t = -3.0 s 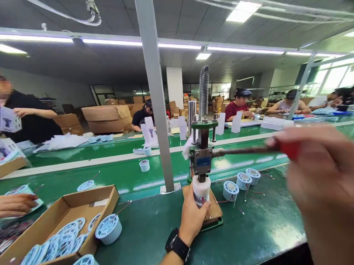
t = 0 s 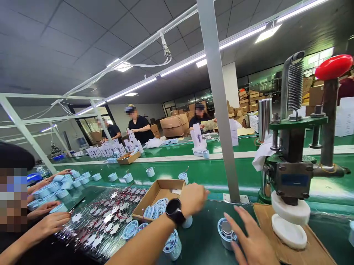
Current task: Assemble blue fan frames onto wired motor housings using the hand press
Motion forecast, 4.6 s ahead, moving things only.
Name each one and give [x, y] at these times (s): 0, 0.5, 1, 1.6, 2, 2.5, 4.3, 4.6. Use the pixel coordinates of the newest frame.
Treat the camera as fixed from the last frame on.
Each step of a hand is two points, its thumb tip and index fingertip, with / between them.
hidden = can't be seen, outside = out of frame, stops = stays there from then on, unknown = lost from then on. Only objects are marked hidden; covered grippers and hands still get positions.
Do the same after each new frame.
press lever with red knob: [334, 68] [334, 68] [334, 68] [334, 68] [334, 68] [334, 68] hidden outside
blue wired motor housing: [227, 233] [234, 240] [245, 253] outside outside outside [294, 223] [290, 216]
blue fan frame ring: hidden hidden [215, 244] [243, 257] [260, 264] [260, 264] [293, 217] [289, 210]
left hand: [208, 194]/[200, 197] [179, 197]/[176, 195] [209, 233]/[208, 231] outside/[229, 224] outside/[247, 230] outside/[255, 243] [303, 229]/[278, 189] [300, 231]/[290, 202]
right hand: [243, 243]/[231, 223] [233, 249]/[223, 231] unknown

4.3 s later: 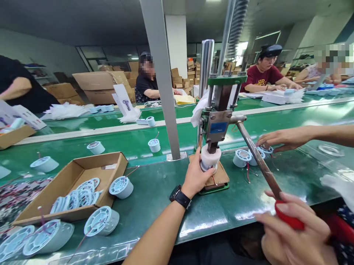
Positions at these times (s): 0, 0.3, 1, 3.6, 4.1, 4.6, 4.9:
press lever with red knob: hidden outside [264, 4] stops
blue wired motor housing: [209, 166] [207, 163] [204, 163] hidden [233, 159] stops
blue wired motor housing: [154, 145] [154, 145] [156, 145] [155, 209] [159, 207] [172, 210] [168, 212]
blue fan frame ring: [209, 163] [210, 159] [207, 160] hidden [234, 156] stops
star-shaped metal plate with wires: hidden hidden hidden outside outside [77, 212] [167, 207]
left hand: [214, 168]/[203, 146] [212, 170]/[209, 153] [161, 143]/[158, 140] outside outside [71, 217]/[80, 201] [176, 209]/[170, 186]

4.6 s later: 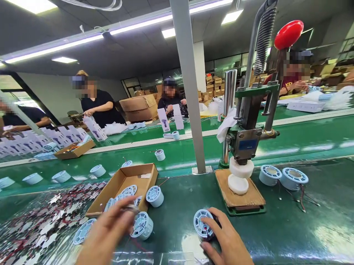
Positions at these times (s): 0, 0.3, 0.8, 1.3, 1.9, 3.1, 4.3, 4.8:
star-shaped metal plate with wires: [132, 209] [201, 218] [206, 223] [208, 222] [205, 221] [205, 225] stops
left hand: [130, 212]/[132, 200] [209, 222]/[201, 198] [208, 240]/[200, 208] [210, 244]/[201, 207] [210, 246]/[199, 217] [209, 240]/[192, 201] [209, 247]/[195, 203] [209, 244]/[196, 203]
right hand: [210, 238]/[204, 220] [213, 228]/[194, 218] [213, 236]/[201, 230] [211, 233]/[196, 223] [211, 224]/[205, 224] [207, 229]/[201, 227] [207, 228]/[200, 223] [207, 228]/[200, 221]

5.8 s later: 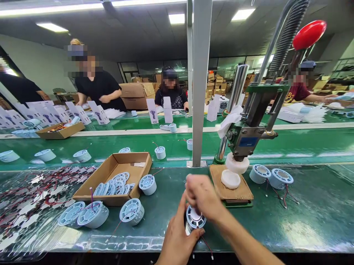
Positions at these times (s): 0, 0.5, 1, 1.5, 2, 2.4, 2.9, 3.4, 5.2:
press lever with red knob: [309, 35] [309, 35] [309, 35] [309, 35] [309, 35] [309, 35] [309, 35] [309, 35] [321, 32]
blue wired motor housing: [195, 219] [195, 216] [204, 219] [196, 203] [212, 219] [217, 218] [217, 219] [210, 215] [229, 176]
star-shaped metal plate with wires: [195, 215] [195, 214] [204, 216] [196, 200] [213, 217] [218, 215] [218, 216] [211, 211] hidden
blue fan frame ring: hidden hidden hidden [124, 170] [145, 155] [194, 213] [192, 209] [210, 212] [230, 173]
left hand: [197, 230]/[185, 193] [195, 229]/[183, 192] [125, 170]/[129, 168] [129, 169]/[124, 170] [141, 164]/[144, 161] [184, 218]/[193, 206] [191, 218]/[189, 195] [208, 226]/[205, 189] [233, 188]/[232, 171]
right hand: [192, 173]/[200, 192] [194, 209]/[189, 196] [204, 226]/[197, 210] [196, 212]/[189, 192] [213, 233]/[206, 213] [217, 228]/[210, 207] [218, 230]/[215, 202] [213, 229]/[214, 193] [321, 32]/[318, 15]

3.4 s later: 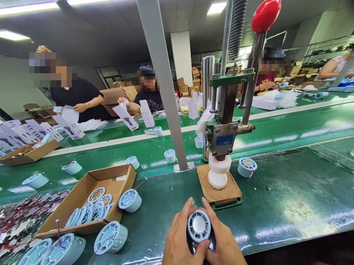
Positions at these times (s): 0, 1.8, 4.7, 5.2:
press lever with red knob: [266, 15] [283, 7] hidden hidden
blue wired motor housing: [199, 227] [217, 178] hidden hidden
blue fan frame ring: [199, 225] [217, 174] hidden hidden
left hand: [197, 242]/[192, 200] [220, 193]/[217, 174] [30, 264]/[33, 250] outside/[28, 239]
right hand: [205, 241]/[202, 201] [277, 13]/outside unknown

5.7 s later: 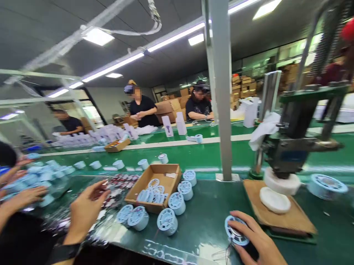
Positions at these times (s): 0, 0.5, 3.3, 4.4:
blue wired motor housing: [237, 230] [241, 228] hidden [259, 240]
star-shaped metal plate with wires: [105, 185] [195, 211] [186, 224] [186, 224]
blue fan frame ring: hidden hidden [174, 179] [259, 237]
left hand: [114, 187]/[111, 180] [191, 210]/[194, 199] [175, 178]/[178, 176] [256, 250]/[251, 211]
right hand: [240, 241]/[229, 225] [258, 247]/[239, 220] unknown

